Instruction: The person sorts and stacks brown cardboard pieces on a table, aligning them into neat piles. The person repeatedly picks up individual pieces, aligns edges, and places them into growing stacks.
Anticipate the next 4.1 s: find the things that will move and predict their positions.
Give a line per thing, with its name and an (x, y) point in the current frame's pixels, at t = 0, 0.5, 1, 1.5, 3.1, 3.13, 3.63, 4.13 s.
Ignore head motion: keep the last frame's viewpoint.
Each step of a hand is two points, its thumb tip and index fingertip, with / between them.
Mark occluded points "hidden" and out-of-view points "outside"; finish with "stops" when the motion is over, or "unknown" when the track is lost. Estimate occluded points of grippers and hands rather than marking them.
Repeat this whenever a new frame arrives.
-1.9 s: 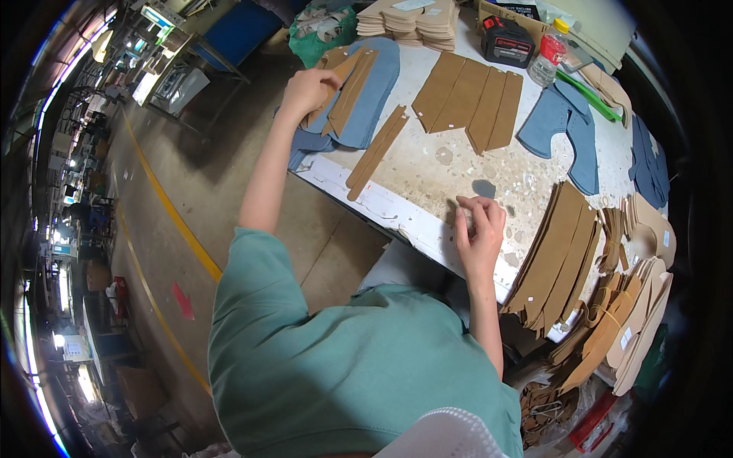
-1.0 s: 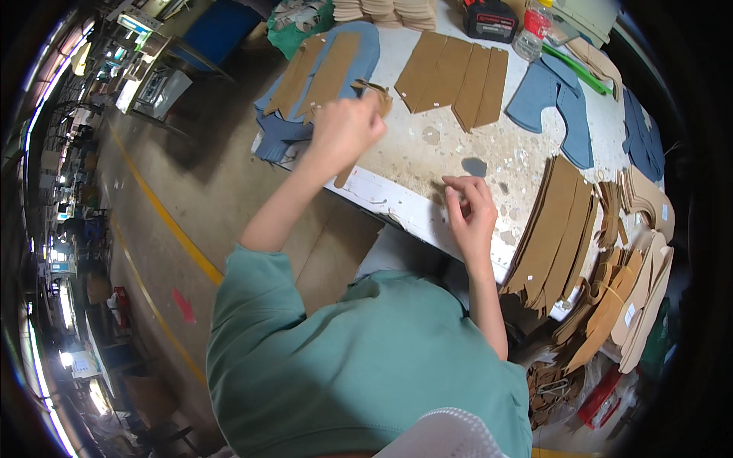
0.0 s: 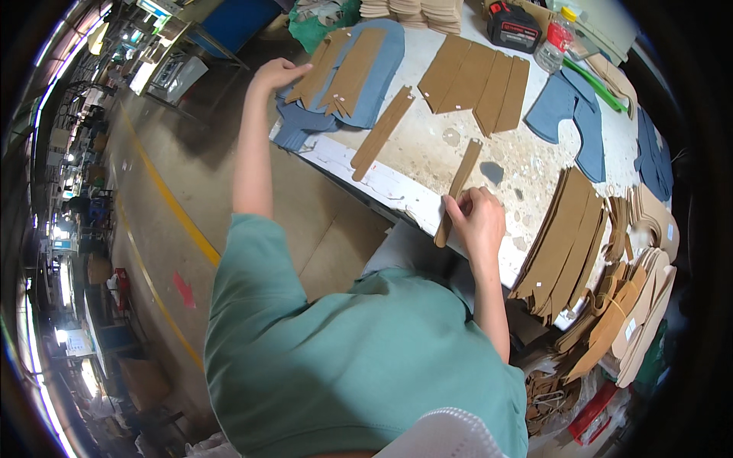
narrow brown strip with rounded end: (458, 189) (469, 194) (523, 242) (556, 276) (358, 155) stops
bunch of notched brown strips: (318, 69) (319, 64) (423, 60) (475, 197) stops
left hand: (313, 72)/(291, 71) (322, 64)/(316, 67) (375, 14)/(396, 14) (443, 221)/(441, 208) (344, 155)/(359, 146) stops
right hand: (447, 198)/(464, 207) (462, 206)/(473, 214) (523, 232)/(525, 215) (563, 274)/(564, 254) (479, 206)/(487, 209) (475, 206)/(486, 210) (473, 196)/(485, 202) (487, 204)/(495, 217)

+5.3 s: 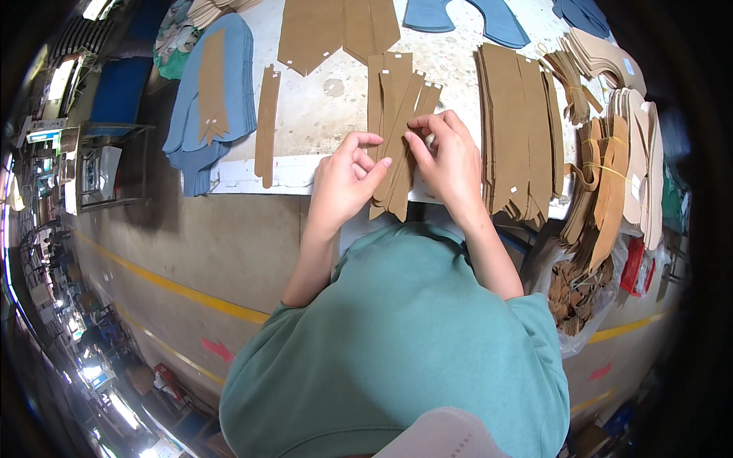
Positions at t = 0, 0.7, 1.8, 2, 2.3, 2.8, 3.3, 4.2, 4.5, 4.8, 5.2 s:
narrow brown strip with rounded end: (399, 132) (396, 118) (278, 82) (210, 94) (224, 82) (211, 89) (211, 89) hidden hidden hidden hidden
bunch of notched brown strips: (396, 140) (398, 138) (393, 132) (393, 132) (393, 132) (393, 132) (341, 124) (209, 90) (197, 93) stops
left hand: (383, 164)/(374, 144) (398, 134)/(381, 129) (294, 93)/(288, 71) (205, 73)/(201, 59) (214, 67)/(210, 64) (368, 135)/(353, 122) (333, 112)/(338, 97) (187, 102)/(179, 104) (198, 105)/(196, 99) (314, 64)/(312, 57) (325, 48)/(323, 47)
right hand: (412, 137)/(418, 127) (414, 138)/(425, 123) (438, 137)/(432, 136) (429, 142)/(427, 137) (429, 148)/(426, 142) (418, 152)/(419, 129) (423, 148)/(420, 135) stops

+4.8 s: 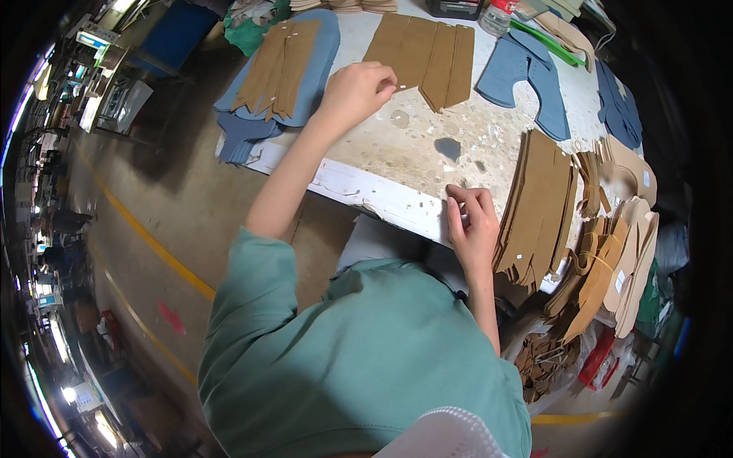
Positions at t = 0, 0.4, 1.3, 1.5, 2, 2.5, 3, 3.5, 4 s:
wide pointed brown piece: (413, 53) (413, 53) (456, 182) (456, 180) (456, 179) (454, 175) (487, 211) (434, 162) (430, 173)
wide pointed brown piece: (384, 41) (384, 41) (384, 41) (398, 58) (393, 54) (388, 60) (407, 160) (401, 161) (400, 165)
left hand: (390, 90)/(390, 84) (404, 80)/(402, 79) (369, 68)/(366, 62) (366, 66)/(364, 62) (372, 64)/(369, 57) (382, 52)/(386, 48) (392, 191)/(401, 170) (394, 182)/(391, 144) (386, 190)/(388, 150)
right hand: (452, 201)/(453, 190) (453, 199)/(453, 188) (463, 216)/(466, 189) (462, 211)/(464, 186) (460, 203)/(466, 175) (456, 199)/(467, 167) (497, 196)/(501, 153) (439, 205)/(449, 169) (428, 221)/(435, 192)

